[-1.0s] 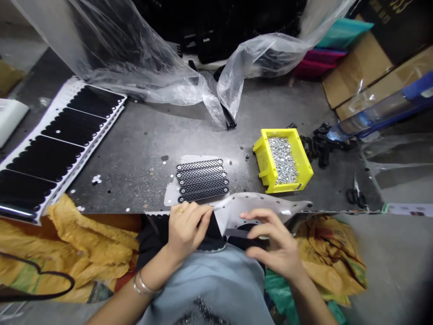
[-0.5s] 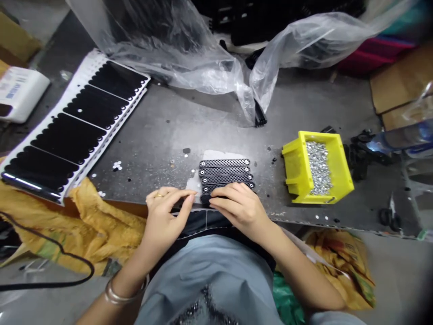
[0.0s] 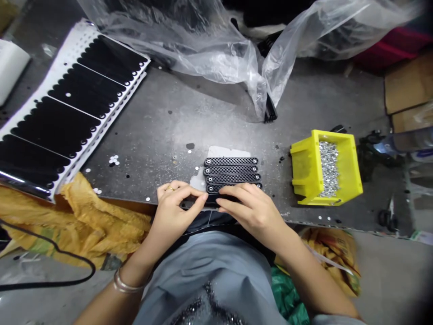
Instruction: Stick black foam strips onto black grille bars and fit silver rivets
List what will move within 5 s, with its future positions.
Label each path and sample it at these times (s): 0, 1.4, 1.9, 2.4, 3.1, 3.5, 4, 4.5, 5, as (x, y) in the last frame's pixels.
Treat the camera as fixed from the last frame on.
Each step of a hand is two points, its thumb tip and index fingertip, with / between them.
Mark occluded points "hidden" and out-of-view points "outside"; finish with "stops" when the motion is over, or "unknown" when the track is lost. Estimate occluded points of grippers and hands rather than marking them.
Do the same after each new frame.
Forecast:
white backing sheet of foam strips: hidden (255, 221) (238, 218) (238, 218) (250, 223) (248, 223) (241, 221) stops
black foam strip: hidden (293, 256) (229, 190) stops
black foam strip: hidden hidden hidden hidden hidden (272, 209) (227, 179) stops
left hand: (203, 196)/(203, 200) (224, 212)/(231, 209) (202, 187)/(206, 189) (206, 186)/(204, 192) (230, 224)/(230, 234) (218, 211)/(221, 210) (202, 179)/(204, 180) (205, 177)/(202, 184) (206, 206)/(204, 204)
right hand: (228, 208)/(220, 201) (297, 241)/(304, 233) (220, 197)/(215, 192) (256, 188)/(251, 185) (239, 240)/(234, 227) (274, 215)/(275, 206) (223, 186)/(214, 183) (251, 180)/(245, 176) (259, 202)/(254, 192)

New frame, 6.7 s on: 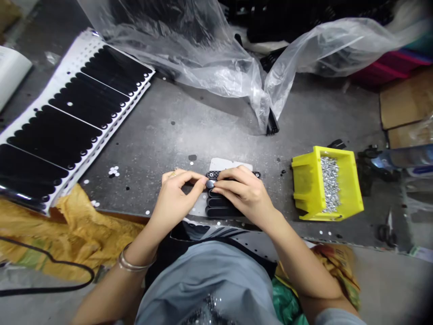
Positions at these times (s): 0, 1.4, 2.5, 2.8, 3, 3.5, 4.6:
white backing sheet of foam strips: (233, 237) (249, 236) (240, 240) (240, 240) (240, 240) (240, 240) (233, 250)
block of black grille bars: (232, 195) (232, 195) (232, 195) (232, 195) (232, 195) (280, 196) (232, 184)
black foam strip: hidden (212, 278) (231, 174) (230, 176) (235, 174) hidden hidden
left hand: (204, 180)/(207, 185) (199, 222)/(194, 235) (208, 171)/(207, 176) (207, 170)/(205, 175) (224, 182)/(216, 163) (263, 233)/(252, 166) (214, 246)/(218, 246)
right hand: (215, 190)/(212, 187) (226, 295)/(224, 286) (255, 173)/(249, 174) (255, 175)/(249, 174) (282, 175)/(274, 163) (241, 233)/(285, 162) (248, 252)/(240, 249)

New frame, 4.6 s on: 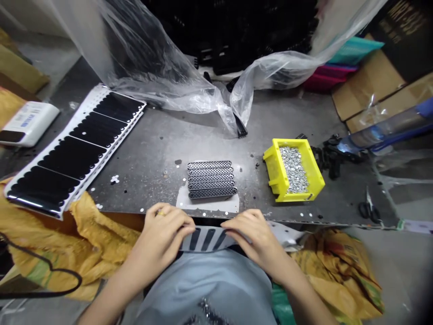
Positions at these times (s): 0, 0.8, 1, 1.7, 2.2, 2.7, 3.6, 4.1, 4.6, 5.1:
white backing sheet of foam strips: (220, 238) (225, 221) (222, 221) (229, 223) (229, 223) (221, 233) (222, 226) (222, 226) (217, 236) (226, 228)
black foam strip: hidden (247, 206) (214, 194) stops
black foam strip: hidden hidden hidden hidden hidden (213, 245) (210, 187) stops
black foam strip: hidden hidden hidden hidden hidden hidden hidden hidden (211, 246) (211, 182)
left hand: (197, 229)/(200, 229) (205, 208)/(205, 203) (182, 196)/(184, 195) (189, 195)/(189, 200) (189, 200)/(185, 199) (205, 212)/(208, 220) (188, 186)/(187, 192) (189, 184)/(186, 191) (196, 214)/(198, 222) (182, 183)/(186, 182)
right hand: (227, 232)/(218, 229) (239, 203)/(237, 193) (207, 199)/(198, 194) (216, 196)/(213, 190) (245, 192)/(238, 187) (223, 239)/(221, 231) (196, 193)/(194, 189) (225, 184)/(219, 183) (212, 244)/(206, 235) (199, 184)/(192, 179)

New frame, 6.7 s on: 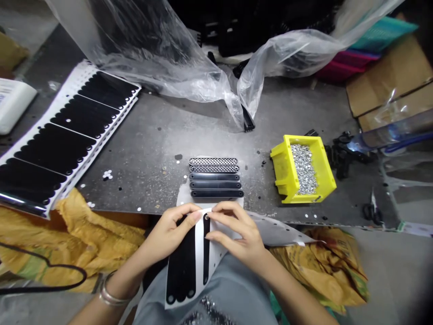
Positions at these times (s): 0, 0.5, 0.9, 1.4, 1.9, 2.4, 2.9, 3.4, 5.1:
white backing sheet of foam strips: (223, 242) (228, 226) (228, 226) (228, 226) (226, 229) (223, 227) (213, 223) stops
black foam strip: (206, 248) (242, 184) (211, 171) (210, 170) (207, 169) (207, 169) (207, 169) (207, 169) hidden
black foam strip: hidden hidden hidden hidden (197, 233) (228, 242) (207, 161) (207, 161) hidden
left hand: (204, 213)/(208, 222) (185, 204)/(186, 200) (186, 168)/(191, 171) (189, 167)/(187, 175) (181, 219)/(178, 226) (162, 212)/(161, 205) (185, 158)/(192, 161) (185, 157)/(193, 161) unknown
right hand: (209, 235)/(207, 213) (231, 185)/(227, 170) (197, 172)/(195, 171) (231, 169)/(226, 167) (213, 223)/(203, 213) (245, 213)/(246, 210) (201, 165)/(195, 165) (200, 163)/(193, 165) (228, 142)/(219, 139)

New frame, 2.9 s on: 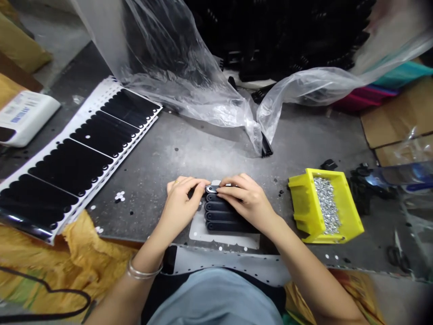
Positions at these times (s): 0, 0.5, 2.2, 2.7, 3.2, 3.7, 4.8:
small bunch of black grille bars: hidden hidden hidden hidden (235, 161) (224, 218) (228, 208)
right hand: (221, 194)/(214, 193) (220, 193)/(213, 192) (257, 177)/(244, 171) unknown

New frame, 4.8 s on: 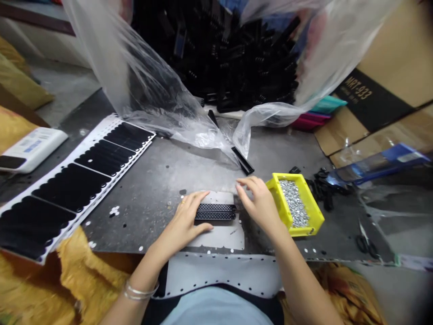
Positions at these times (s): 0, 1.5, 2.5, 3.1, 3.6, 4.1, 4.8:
small bunch of black grille bars: (215, 212) (218, 209) (219, 217) (219, 217) (225, 227) (225, 227) (222, 217)
narrow stack of black grille bars: (243, 161) (245, 157) (222, 204) (221, 205) (223, 209) (225, 215) (221, 205)
small bunch of black grille bars: hidden hidden hidden (220, 119) (254, 225) (238, 257) (224, 235)
left hand: (211, 225)/(209, 193) (209, 216)/(211, 193) (205, 224)/(215, 199) (206, 225)/(215, 197) (239, 254)/(216, 192) (227, 267)/(220, 238) (216, 239)/(214, 208)
right hand: (239, 189)/(236, 187) (254, 165)/(251, 160) (221, 114)/(219, 112) (216, 118)/(217, 113) (258, 240)/(237, 211) (234, 266)/(226, 237) (240, 241)/(250, 211)

